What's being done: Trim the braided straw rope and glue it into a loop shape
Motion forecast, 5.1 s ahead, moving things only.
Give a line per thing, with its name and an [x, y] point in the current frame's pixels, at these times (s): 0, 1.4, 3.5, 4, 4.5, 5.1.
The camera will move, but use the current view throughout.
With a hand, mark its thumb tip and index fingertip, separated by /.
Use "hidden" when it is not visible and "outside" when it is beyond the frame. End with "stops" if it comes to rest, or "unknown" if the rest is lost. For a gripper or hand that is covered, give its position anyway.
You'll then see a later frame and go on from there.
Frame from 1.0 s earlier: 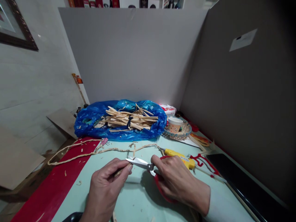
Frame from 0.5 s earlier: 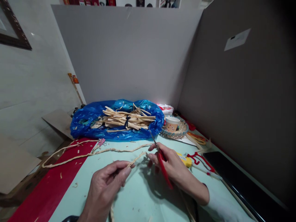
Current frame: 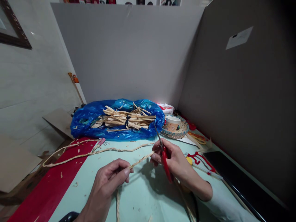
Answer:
red-handled scissors: [164, 155] [171, 148] [145, 178] [141, 174] [151, 164] [161, 156]
braided straw rope: [139, 162] [143, 161] hidden hidden hidden [143, 138]
right hand: [149, 156]/[155, 152] [158, 144]/[162, 141] [149, 185]/[145, 176] [145, 183]/[144, 167] [157, 171]/[152, 160] [161, 163]/[163, 159]

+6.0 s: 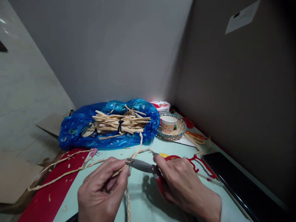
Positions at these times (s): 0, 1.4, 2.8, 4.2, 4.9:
red-handled scissors: [155, 170] [172, 156] [176, 168] [169, 169] [154, 176]
braided straw rope: [131, 158] [148, 172] [154, 164] [137, 154] [140, 159]
left hand: [127, 168]/[129, 169] [143, 182]/[152, 181] [144, 173]/[157, 168] [138, 154]/[139, 161] [140, 163]/[142, 163]
right hand: [165, 175]/[157, 170] [156, 155]/[159, 156] [152, 165]/[157, 165] [149, 167]/[154, 167] [137, 196]/[148, 182]

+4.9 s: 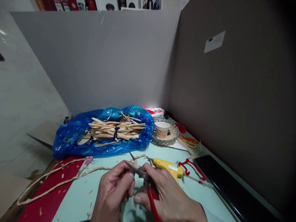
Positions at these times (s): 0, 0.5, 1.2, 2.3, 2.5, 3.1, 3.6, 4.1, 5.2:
red-handled scissors: [148, 181] [147, 185] [174, 145] [160, 141] [156, 141] [155, 144] [160, 149] stops
braided straw rope: [135, 165] [136, 172] [122, 176] [118, 203] [124, 201] [124, 187] [137, 182] [143, 179] [132, 177]
left hand: [134, 168]/[136, 168] [138, 169]/[140, 174] [124, 175]/[129, 182] [115, 204]/[123, 205] [122, 202]/[130, 197] [125, 187]/[130, 190] [141, 179]/[140, 193] [142, 180]/[142, 188] [134, 180]/[134, 188]
right hand: [131, 202]/[143, 187] [137, 193]/[140, 185] [171, 149]/[172, 147] [163, 144]/[155, 138] [157, 148]/[155, 141] [159, 147]/[158, 141] [142, 186]/[136, 184] [149, 172]/[149, 178] [182, 171]/[184, 181]

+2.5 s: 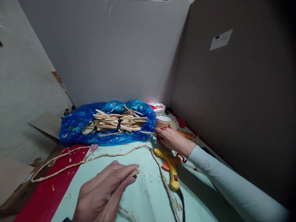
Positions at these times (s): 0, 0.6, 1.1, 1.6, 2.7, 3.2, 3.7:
red-handled scissors: [156, 134] [156, 136] [161, 141] stops
braided straw rope: [134, 173] [133, 164] [144, 162] [147, 162] [136, 161] [135, 161] [125, 157]
yellow hot glue gun: [170, 163] [170, 163] [170, 163] [170, 163] [170, 163] [171, 164] [201, 184]
left hand: [132, 174]/[140, 169] [134, 165]/[138, 167] [146, 160]/[145, 171] [146, 162]/[146, 169] [138, 164]/[137, 170] [136, 161]/[137, 167] [127, 157]/[131, 157]
right hand: [158, 139]/[157, 133] [160, 139]/[159, 133] [148, 164]/[143, 163] [152, 157]/[152, 161] [181, 157]/[182, 166] [174, 174]/[176, 175] [200, 192]/[189, 187]

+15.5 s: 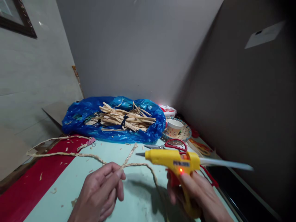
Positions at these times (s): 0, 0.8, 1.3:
braided straw rope: [126, 162] [133, 170] [144, 189]
yellow hot glue gun: [178, 164] [171, 175] [159, 174]
left hand: [126, 166]/[124, 180] [130, 173]/[133, 187] [140, 188]/[141, 208]
right hand: [180, 166]/[174, 197] [169, 170]/[180, 198] [161, 184]/[152, 182]

